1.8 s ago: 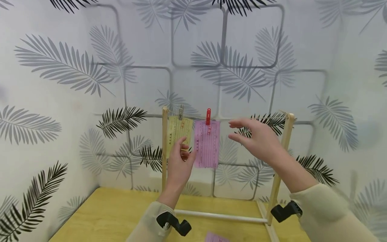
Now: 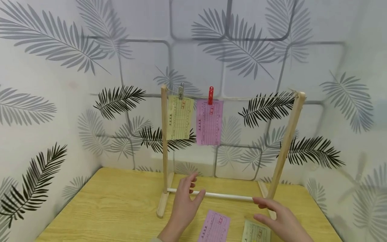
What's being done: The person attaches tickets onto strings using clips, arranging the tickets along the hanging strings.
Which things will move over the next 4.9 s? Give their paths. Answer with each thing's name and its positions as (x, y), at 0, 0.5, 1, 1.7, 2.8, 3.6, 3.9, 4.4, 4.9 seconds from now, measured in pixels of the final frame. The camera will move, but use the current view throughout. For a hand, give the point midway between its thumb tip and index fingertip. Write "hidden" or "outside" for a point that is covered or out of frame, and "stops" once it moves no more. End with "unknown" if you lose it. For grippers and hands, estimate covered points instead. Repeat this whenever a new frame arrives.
pink paper ticket: (215, 228) (215, 228) (215, 228) (215, 228) (215, 228) (215, 228) (215, 228) (215, 228) (220, 235)
left hand: (202, 177) (206, 186) (211, 196) (212, 203) (214, 208) (214, 208) (214, 208) (214, 212) (214, 215)
right hand: (249, 200) (256, 208) (260, 216) (259, 222) (258, 226) (257, 231) (256, 232) (253, 232) (255, 236)

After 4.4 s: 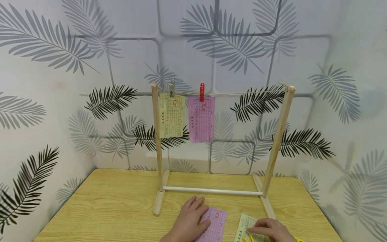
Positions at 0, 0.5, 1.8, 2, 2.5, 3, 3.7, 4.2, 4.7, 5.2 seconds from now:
pink paper ticket: (213, 227) (212, 229) (207, 222) (208, 222) (208, 220) (207, 217) (210, 203) (216, 193) (219, 177) (221, 164)
yellow clothespin: (249, 239) (249, 240) (251, 240) (251, 240) (251, 239) (250, 228) (258, 199) (266, 171) (261, 145) (259, 122)
left hand: (210, 207) (210, 210) (206, 198) (205, 198) (204, 199) (203, 195) (204, 183) (209, 174) (212, 160) (214, 148)
right hand: (247, 224) (250, 228) (250, 228) (251, 228) (252, 226) (251, 217) (257, 189) (263, 162) (259, 139) (257, 119)

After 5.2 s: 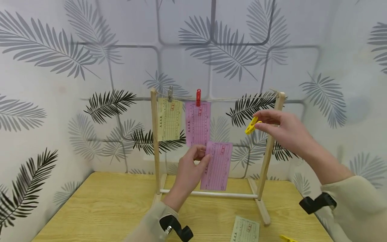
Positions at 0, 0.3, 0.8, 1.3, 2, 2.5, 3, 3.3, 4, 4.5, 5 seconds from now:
pink paper ticket: (216, 166) (219, 159) (221, 148) (222, 138) (225, 132) (224, 130) (224, 128) (224, 128) (225, 128) (225, 128) (228, 126)
yellow clothespin: (252, 126) (249, 116) (247, 103) (240, 94) (233, 92) (232, 93) (230, 94) (230, 98) (229, 101) stops
left hand: (210, 151) (212, 144) (212, 133) (213, 124) (216, 117) (216, 115) (217, 114) (216, 113) (217, 114) (217, 115) (214, 116)
right hand: (250, 123) (246, 113) (245, 101) (239, 92) (231, 89) (230, 89) (228, 90) (226, 92) (226, 96) stops

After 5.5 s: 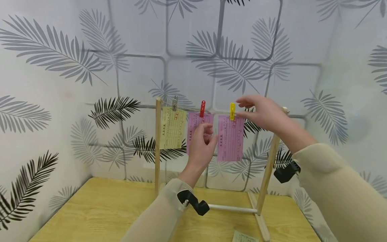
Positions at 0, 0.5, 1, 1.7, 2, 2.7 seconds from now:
left hand: (214, 130) (212, 142) (213, 162) (220, 187) (223, 196) (231, 215)
right hand: (234, 109) (245, 128) (252, 164) (263, 205) (269, 214) (284, 233)

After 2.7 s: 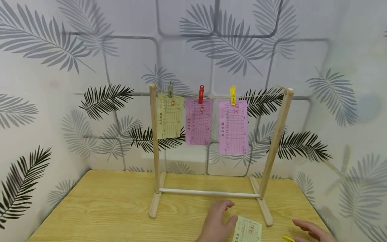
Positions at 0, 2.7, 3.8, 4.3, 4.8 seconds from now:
pale yellow paper ticket: (247, 231) (247, 234) (243, 229) (241, 225) (239, 222)
left hand: (233, 203) (239, 220) (234, 210) (233, 206) (231, 202)
right hand: (286, 217) (283, 230) unknown

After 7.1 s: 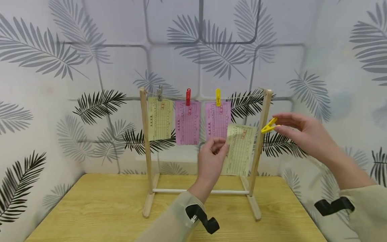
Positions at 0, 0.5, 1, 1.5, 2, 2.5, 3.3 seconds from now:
pale yellow paper ticket: (239, 150) (242, 141) (244, 132) (246, 129) (247, 126) (247, 126) hidden
yellow clothespin: (270, 126) (264, 101) (259, 89) (253, 89) (251, 91) (250, 93) hidden
left hand: (226, 141) (229, 133) (232, 126) (233, 122) stops
right hand: (269, 122) (262, 99) (255, 88) (250, 86) (248, 87) (245, 90) unknown

